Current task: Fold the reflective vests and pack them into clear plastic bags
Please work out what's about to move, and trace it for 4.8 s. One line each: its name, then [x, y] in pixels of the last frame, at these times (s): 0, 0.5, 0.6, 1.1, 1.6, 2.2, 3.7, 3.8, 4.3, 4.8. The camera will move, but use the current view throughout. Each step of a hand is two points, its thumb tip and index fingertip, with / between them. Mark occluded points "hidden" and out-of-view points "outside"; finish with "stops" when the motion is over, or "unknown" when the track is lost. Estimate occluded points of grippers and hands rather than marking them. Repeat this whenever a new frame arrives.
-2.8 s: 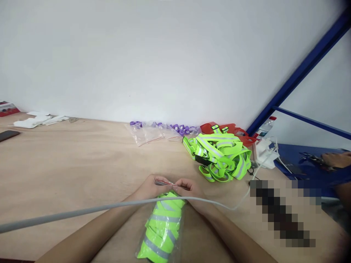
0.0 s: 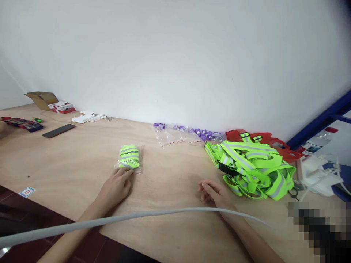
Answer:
clear plastic bag with folded reflective vest: [129, 158] [137, 148] [139, 146] [141, 137] stops
neon green reflective strap vest with black buckle: [239, 161] [239, 161] [239, 161] [239, 161] [239, 161] [238, 159] [233, 166] [234, 166] [235, 163] [236, 164]
left hand: [128, 178]/[134, 172] [134, 166]/[138, 162] [134, 163]/[139, 160] [141, 153]/[143, 147] [144, 153]/[148, 145] [145, 154]/[149, 150] [146, 154]/[149, 153] [146, 154]/[149, 153] [147, 155]/[151, 153] [204, 158]/[203, 131]
right hand: [202, 182]/[199, 186] [202, 182]/[199, 186] [202, 182]/[199, 186] [201, 182]/[199, 188] [227, 173]/[222, 172] [230, 173]/[229, 169] [238, 178]/[232, 172] [240, 179]/[233, 172] [249, 162]/[241, 154] [240, 151]/[228, 140]

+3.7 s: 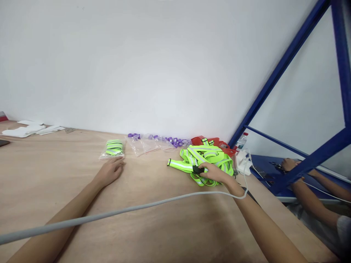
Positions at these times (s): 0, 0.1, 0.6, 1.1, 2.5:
neon green reflective strap vest with black buckle: [197, 164] [198, 164] [198, 161] [196, 160] [177, 132]
left hand: [121, 166]/[125, 164] [121, 166]/[125, 164] [123, 166]/[126, 164] [175, 159]/[173, 138] [195, 79]/[192, 84]
right hand: [202, 173]/[198, 170] [203, 173]/[198, 170] [206, 159]/[201, 154] [198, 151]/[190, 144] [197, 161]/[195, 159]

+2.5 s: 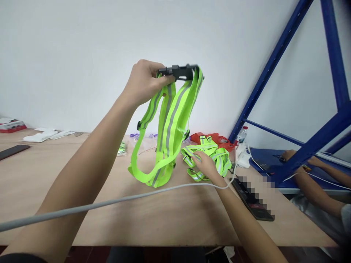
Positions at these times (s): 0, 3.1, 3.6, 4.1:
neon green reflective strap vest with black buckle: [167, 128] [158, 197] [160, 191] [163, 188]
left hand: [175, 81]/[174, 85] [193, 247]/[205, 235] [200, 235]/[207, 223] [206, 242]/[212, 235]
right hand: [192, 156]/[191, 154] [189, 161]/[188, 157] [189, 150]/[193, 152] [179, 148]/[186, 146]

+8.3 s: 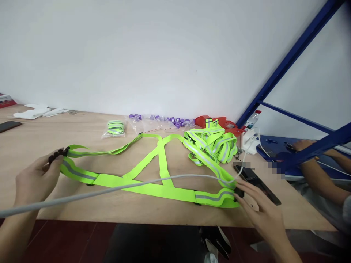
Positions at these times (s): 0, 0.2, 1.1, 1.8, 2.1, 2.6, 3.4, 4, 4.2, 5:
left hand: [62, 158]/[61, 154] [68, 154]/[69, 154] [150, 202]/[156, 189] [151, 191]/[148, 187] [152, 191]/[147, 186] [156, 195]/[159, 194] [172, 206]/[177, 192] [171, 195]/[177, 184] [171, 195]/[176, 184] [167, 197]/[174, 190]
right hand: [237, 194]/[233, 186] [225, 198]/[221, 189] [210, 199]/[201, 191] [205, 191]/[202, 178] [187, 194]/[177, 183] [178, 198]/[170, 186] [200, 195]/[194, 176] [199, 200]/[195, 180] stops

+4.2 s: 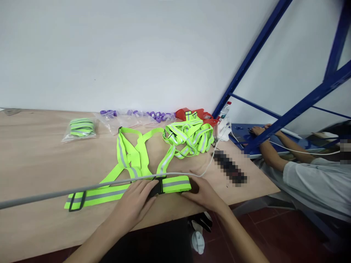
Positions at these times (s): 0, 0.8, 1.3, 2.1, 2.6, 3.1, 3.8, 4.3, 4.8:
neon green reflective strap vest with black buckle: [144, 166] [142, 166] [140, 167] [138, 170] stops
left hand: [154, 195]/[159, 183] [151, 198]/[157, 189] [141, 199]/[149, 190] [123, 204]/[132, 186] [76, 217]/[83, 194] [73, 219]/[81, 197] [75, 220]/[85, 196] [73, 219]/[84, 202] [68, 223]/[81, 203]
right hand: [182, 193]/[179, 174] [183, 192]/[179, 176] [191, 192]/[186, 178] [182, 191]/[178, 176] [125, 208]/[119, 205] [104, 212]/[89, 214] [187, 192]/[173, 179] [190, 188]/[182, 181] [189, 191]/[184, 182]

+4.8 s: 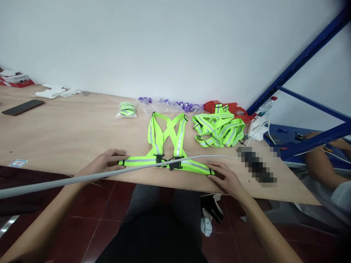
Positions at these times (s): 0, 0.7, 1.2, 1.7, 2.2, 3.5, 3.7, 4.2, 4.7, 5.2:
left hand: [125, 166]/[130, 159] [120, 163]/[126, 158] [120, 163]/[126, 159] [133, 163]/[139, 154] [158, 168]/[162, 163] [160, 166]/[165, 154] [160, 167]/[164, 155] [163, 169]/[166, 157] [165, 170]/[167, 162] [166, 170]/[167, 161]
right hand: [209, 174]/[205, 166] [213, 173]/[209, 169] [216, 174]/[212, 170] [208, 171]/[206, 166] [185, 170]/[182, 161] [186, 170]/[185, 162] [186, 170]/[184, 162] [184, 170]/[183, 163] [183, 172]/[182, 164] [178, 174]/[181, 163]

